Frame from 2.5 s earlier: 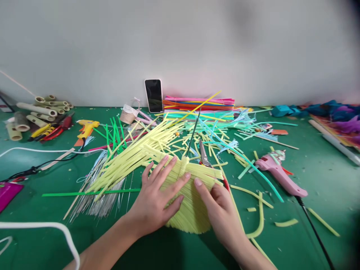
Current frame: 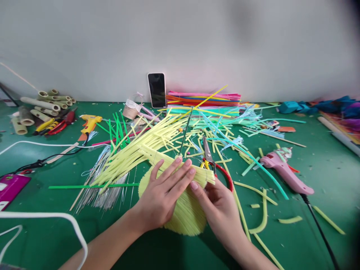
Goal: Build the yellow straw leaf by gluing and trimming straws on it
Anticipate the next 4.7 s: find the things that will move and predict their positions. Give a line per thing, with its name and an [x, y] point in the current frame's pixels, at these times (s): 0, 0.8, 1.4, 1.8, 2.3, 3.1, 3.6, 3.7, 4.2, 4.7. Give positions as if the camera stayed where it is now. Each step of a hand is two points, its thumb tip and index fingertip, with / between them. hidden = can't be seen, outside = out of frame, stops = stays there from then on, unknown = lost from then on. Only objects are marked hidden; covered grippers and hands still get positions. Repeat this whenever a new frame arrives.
yellow pipe-cleaner leaf: [177, 197] [196, 162] [178, 156] [184, 180] [185, 181] [163, 159] [164, 160] [163, 158] [162, 157] [171, 151]
left hand: [172, 189]/[194, 171] [166, 169]/[153, 143] [152, 153]/[158, 146] [165, 163]/[174, 159] [162, 160]/[173, 158] [134, 146]/[144, 144] [132, 146]/[143, 143] [132, 146]/[143, 143] [131, 145]/[145, 144] [141, 152]/[150, 148]
right hand: [191, 181]/[189, 172] [236, 156]/[229, 155] [230, 163]/[225, 152] [203, 182]/[199, 176] [212, 185]/[207, 186] [201, 179]/[197, 170] [194, 182]/[195, 176] [194, 183]/[196, 173] [197, 177]/[196, 181] [193, 185]/[189, 187]

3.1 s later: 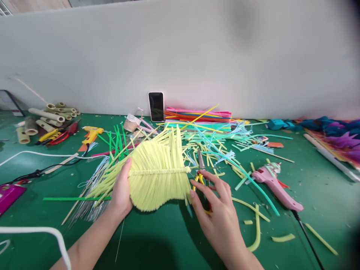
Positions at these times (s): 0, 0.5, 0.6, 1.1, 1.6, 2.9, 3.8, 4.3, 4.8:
yellow pipe-cleaner leaf: [159, 172] [160, 173] [159, 171] [157, 170] [165, 164] [161, 167] [167, 172] [163, 170] [162, 170]
left hand: [132, 159]/[142, 157] [130, 159]/[140, 155] [130, 158]/[141, 155] [129, 157]/[142, 156] [138, 165]/[147, 161] [167, 189]/[174, 184] [172, 201]/[182, 205] [170, 198]/[182, 204] [168, 194]/[178, 189]
right hand: [193, 193]/[190, 184] [187, 196]/[188, 189] [186, 197]/[189, 186] [189, 191]/[188, 194] [184, 198]/[182, 201] [173, 214]/[167, 204] [176, 211]/[178, 219] [179, 204]/[178, 215] [181, 202]/[185, 214]

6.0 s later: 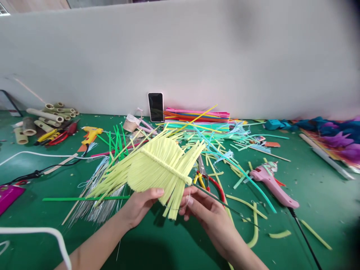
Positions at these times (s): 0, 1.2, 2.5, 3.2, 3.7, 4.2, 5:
left hand: [164, 190]/[175, 191] [169, 191]/[177, 201] [167, 191]/[168, 201] [169, 193]/[166, 209] [168, 195]/[162, 210] [169, 201]/[166, 213] [173, 204]/[163, 215]
right hand: [185, 198]/[182, 197] [184, 197]/[182, 203] [180, 211]/[170, 203] [180, 208]/[170, 205] [179, 213]/[168, 207] [183, 215]/[167, 203] [168, 221]/[171, 203]

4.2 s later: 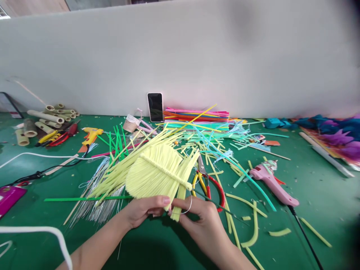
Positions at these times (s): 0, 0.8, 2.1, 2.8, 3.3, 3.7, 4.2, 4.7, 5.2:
yellow pipe-cleaner leaf: [159, 172] [159, 172] [151, 168] [157, 169] [160, 171] [159, 171] [158, 171] [158, 174] [154, 175]
left hand: [169, 200]/[166, 212] [173, 203]/[164, 214] [175, 194]/[179, 189] [177, 199]/[180, 185] [181, 201]/[180, 181] [179, 192]/[178, 179] [179, 196]/[180, 181] [187, 211]/[189, 193] [185, 210]/[187, 193]
right hand: [183, 214]/[167, 202] [168, 220]/[171, 202] [179, 198]/[178, 194] [179, 201]/[177, 194] [183, 192]/[179, 184] [182, 193]/[177, 184] [179, 197]/[176, 190] [187, 189]/[181, 191] [185, 191]/[179, 199]

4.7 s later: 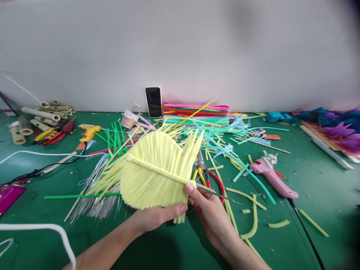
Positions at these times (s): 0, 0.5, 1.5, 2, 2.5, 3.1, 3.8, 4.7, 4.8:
yellow pipe-cleaner leaf: [157, 170] [153, 171] [153, 171] [155, 173] [152, 175] [150, 171] [149, 172] [159, 165] [163, 162]
left hand: [187, 206]/[189, 188] [185, 205]/[187, 188] [186, 214]/[187, 203] [187, 218]/[189, 220] [186, 216]/[183, 222] [183, 213]/[181, 218] [184, 212]/[181, 218] [184, 215]/[180, 221] [183, 211]/[181, 213]
right hand: [187, 184]/[181, 187] [185, 187]/[180, 195] [185, 186]/[179, 190] [184, 185]/[182, 209] [182, 189]/[180, 206] [181, 190]/[179, 202] [182, 191]/[176, 202] [192, 180]/[186, 184] [194, 178]/[187, 180]

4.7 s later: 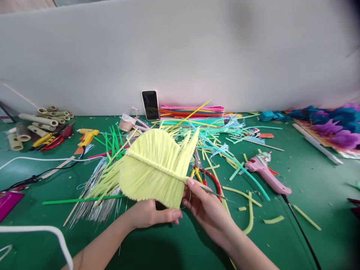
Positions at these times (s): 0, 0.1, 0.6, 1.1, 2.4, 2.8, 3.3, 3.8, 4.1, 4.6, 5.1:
yellow pipe-cleaner leaf: [156, 167] [160, 163] [164, 159] [162, 162] [159, 166] [152, 162] [173, 159] [184, 147] [168, 157] [170, 158] [173, 156]
left hand: [181, 214]/[178, 220] [180, 210]/[178, 212] [179, 203]/[178, 205] [180, 206]/[180, 206] [168, 182]/[177, 201] [165, 180]/[172, 201] [172, 192]/[177, 198] [182, 209]/[182, 184] [168, 181]/[170, 183] [169, 180]/[164, 165] [170, 179]/[167, 165]
right hand: [188, 179]/[182, 184] [190, 178]/[183, 180] [192, 175]/[185, 177] [180, 183]/[171, 189] [186, 183]/[177, 205] [186, 185]/[187, 165] [198, 181]/[192, 168] [193, 173]/[186, 185] [174, 181]/[170, 191] [176, 179]/[175, 175] [178, 179]/[178, 169]

